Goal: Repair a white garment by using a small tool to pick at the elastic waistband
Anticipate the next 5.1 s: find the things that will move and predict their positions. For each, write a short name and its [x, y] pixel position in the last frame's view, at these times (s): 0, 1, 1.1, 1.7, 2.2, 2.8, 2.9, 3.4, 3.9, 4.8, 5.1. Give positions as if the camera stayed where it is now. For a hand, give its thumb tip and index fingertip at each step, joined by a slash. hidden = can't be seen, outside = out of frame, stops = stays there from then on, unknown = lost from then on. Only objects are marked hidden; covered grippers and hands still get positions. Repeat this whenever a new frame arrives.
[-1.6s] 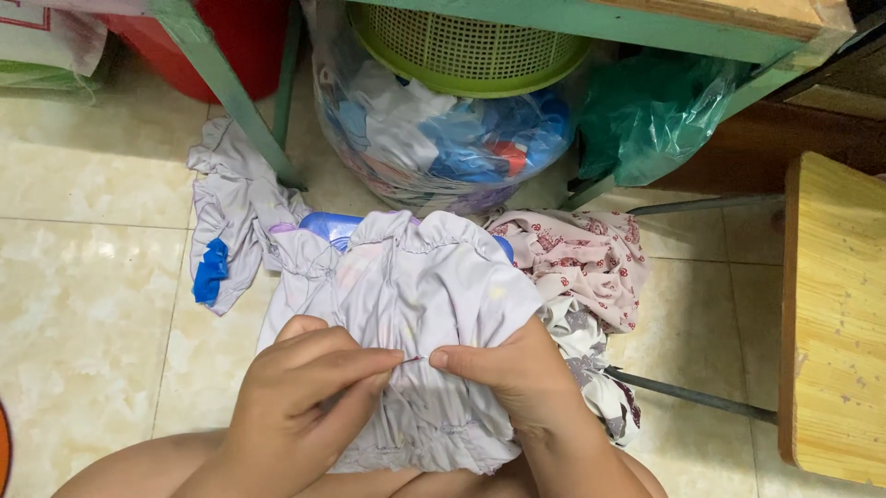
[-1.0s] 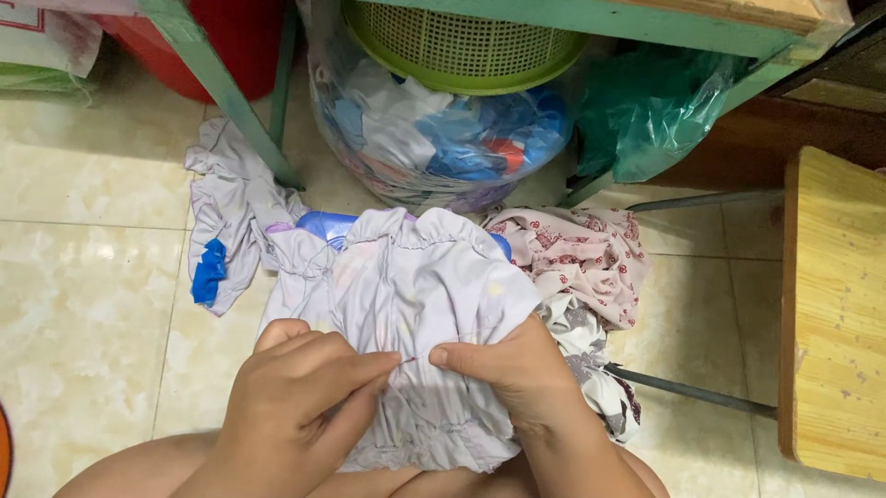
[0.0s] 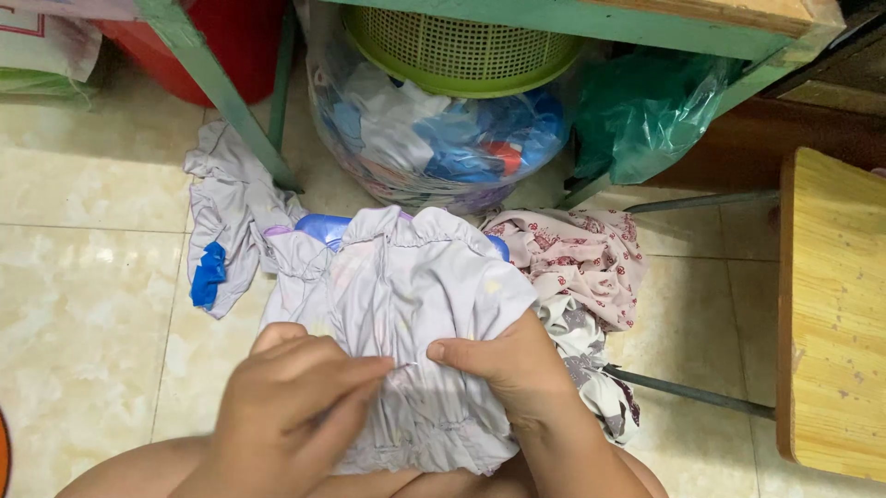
small seam ripper: [399, 365] [404, 364] [290, 373] [407, 360] [409, 358] [394, 367] [347, 368] [406, 364] [406, 361] [238, 431] [331, 333]
left hand: [370, 380]/[390, 366] [378, 374]/[398, 362] [304, 379]/[310, 357] [380, 378]/[399, 363] [384, 371]/[402, 364] [376, 378]/[391, 360] [336, 380]/[342, 362] [377, 382]/[399, 364] [382, 377]/[401, 365] [228, 437]/[253, 415] [322, 348]/[334, 325]
right hand: [427, 348]/[449, 259] [423, 348]/[444, 258] [427, 344]/[450, 261] [426, 344]/[443, 268] [424, 343]/[443, 264] [423, 344]/[445, 260] [425, 343]/[449, 262] [425, 346]/[445, 266] [425, 344]/[444, 256] [416, 347]/[440, 267] [451, 305]/[481, 240]

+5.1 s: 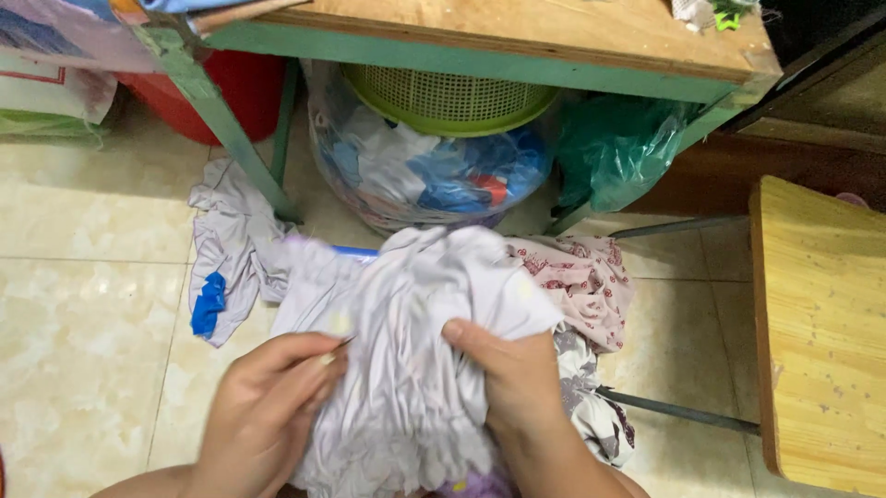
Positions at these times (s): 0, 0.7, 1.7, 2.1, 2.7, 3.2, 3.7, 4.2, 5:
small seam ripper: [332, 354] [349, 311] [413, 374] [415, 375] [412, 373] [406, 356] [343, 342] [405, 373] [393, 369]
left hand: [324, 368]/[335, 347] [337, 325]/[349, 314] [381, 390]/[406, 375] [382, 393]/[409, 377] [380, 393]/[405, 376] [386, 372]/[400, 359] [333, 364]/[346, 344] [371, 384]/[400, 374] [371, 381]/[385, 372]
right hand: [443, 325]/[471, 264] [426, 340]/[435, 288] [437, 348]/[458, 290] [434, 348]/[454, 286] [432, 344]/[451, 281] [435, 350]/[446, 289] [434, 374]/[449, 297] [431, 369]/[444, 293] [431, 366]/[451, 291]

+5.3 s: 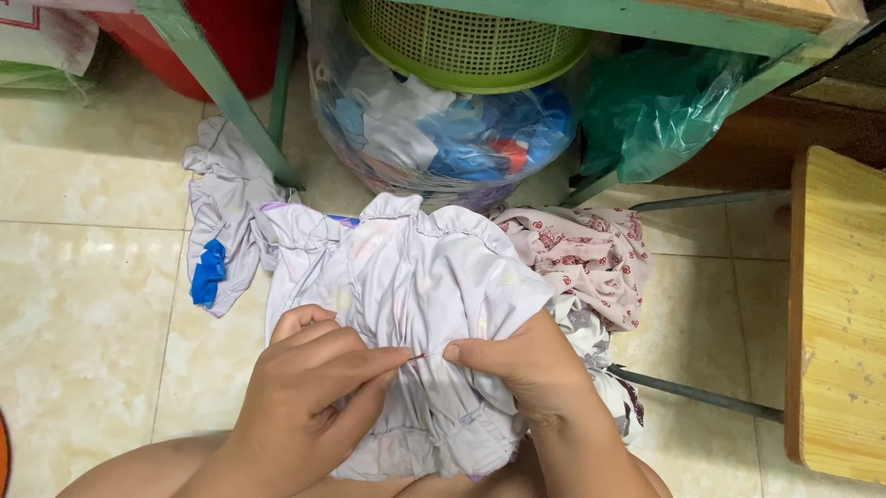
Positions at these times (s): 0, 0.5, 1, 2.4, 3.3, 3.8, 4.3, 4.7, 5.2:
white garment with elastic waistband: [410, 321] [410, 320] [410, 320] [409, 322] [409, 322] [410, 321] [399, 331] [406, 340] [390, 318]
small seam ripper: [414, 357] [415, 353] [414, 355] [415, 358] [416, 361] [418, 358] [234, 342] [466, 66] [458, 110]
left hand: [383, 367]/[410, 360] [383, 362]/[409, 357] [384, 364]/[410, 358] [380, 370]/[410, 361] [381, 372]/[409, 362] [382, 367]/[412, 360] [246, 359]/[232, 329] [445, 112]/[458, 49] outside
right hand: [442, 349]/[463, 266] [441, 348]/[456, 264] [441, 348]/[460, 266] [441, 350]/[455, 267] [440, 348]/[457, 265] [439, 346]/[457, 262] [436, 332]/[455, 254] [436, 330]/[440, 277] [432, 333]/[436, 275]

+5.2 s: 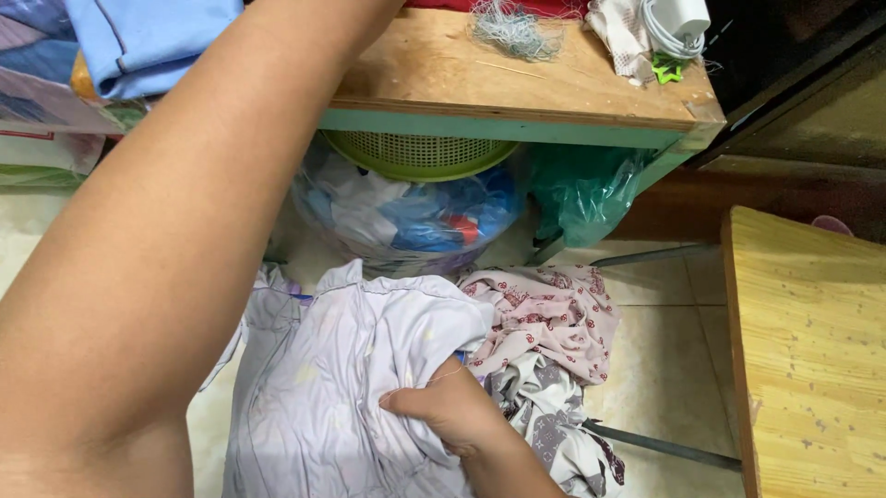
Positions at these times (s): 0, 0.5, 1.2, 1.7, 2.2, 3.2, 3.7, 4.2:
white garment with elastic waistband: [346, 385] [357, 392] [346, 394] [349, 390] [350, 390] [334, 402] [345, 396] [350, 391]
small seam ripper: [371, 220] [372, 246] [338, 426] [350, 425] [352, 421] [154, 381] [348, 430] [352, 427]
left hand: [420, 13]/[415, 6] [353, 273]/[374, 236] [307, 450]/[331, 422] [321, 450]/[341, 420] [323, 445]/[346, 420] [146, 402]/[144, 374] [312, 451]/[338, 432] [320, 447]/[344, 423]
right hand: [382, 398]/[393, 340] [374, 417]/[373, 362] [370, 413]/[401, 325] [370, 417]/[401, 329] [369, 417]/[399, 334] [372, 410]/[408, 328] [369, 415]/[398, 329] [373, 415]/[402, 337]

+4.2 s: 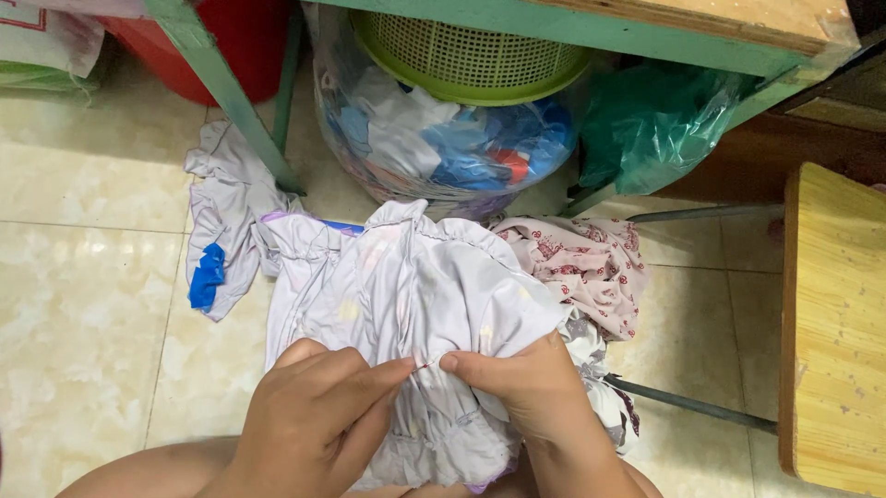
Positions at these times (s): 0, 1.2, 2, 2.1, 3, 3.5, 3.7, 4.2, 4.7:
white garment with elastic waistband: [410, 329] [410, 329] [395, 341] [396, 342] [407, 333] [403, 333] [398, 334] [404, 335] [414, 339]
small seam ripper: [418, 367] [420, 363] [290, 314] [238, 292] [413, 370] [365, 359] [302, 369] [395, 378] [423, 375]
left hand: [382, 386]/[412, 362] [386, 380]/[413, 362] [285, 328]/[283, 300] [236, 307]/[232, 279] [378, 385]/[406, 371] [349, 375]/[364, 357] [302, 375]/[302, 354] [369, 401]/[389, 375] [387, 400]/[414, 374]
right hand: [441, 356]/[461, 277] [440, 353]/[464, 258] [426, 374]/[459, 270] [428, 370]/[457, 269] [439, 361]/[456, 268] [429, 365]/[460, 266] [426, 365]/[453, 269] [452, 357]/[462, 283] [452, 351]/[466, 274]

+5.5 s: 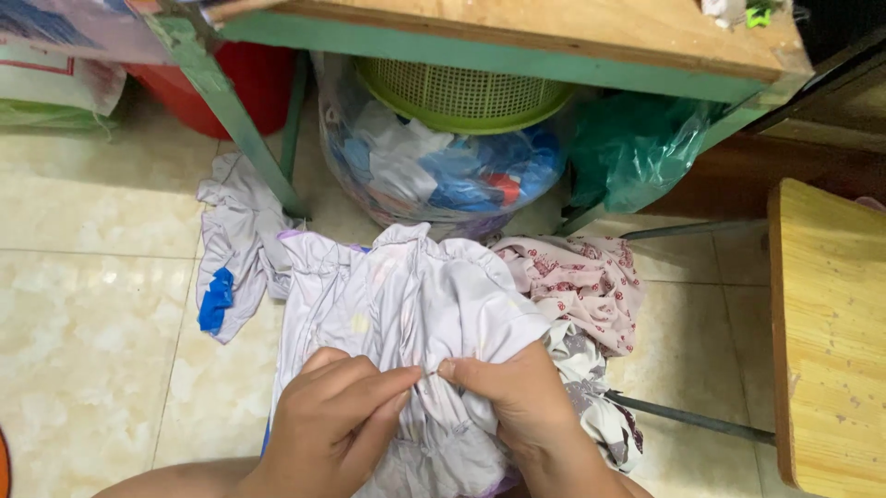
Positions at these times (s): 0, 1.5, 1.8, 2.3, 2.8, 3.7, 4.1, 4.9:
small seam ripper: [425, 373] [404, 368] [415, 370] [418, 373] [333, 337] [417, 377] [404, 378] [297, 359]
left hand: [401, 394]/[420, 376] [377, 392]/[398, 369] [386, 393]/[404, 372] [392, 392]/[411, 374] [312, 362]/[318, 338] [387, 392]/[411, 378] [382, 397]/[398, 374] [297, 367]/[301, 340]
right hand: [437, 365]/[458, 282] [442, 360]/[454, 287] [441, 362]/[455, 291] [437, 362]/[458, 286] [433, 378]/[459, 292] [441, 375]/[445, 301] [433, 377]/[445, 293] [447, 369]/[461, 282]

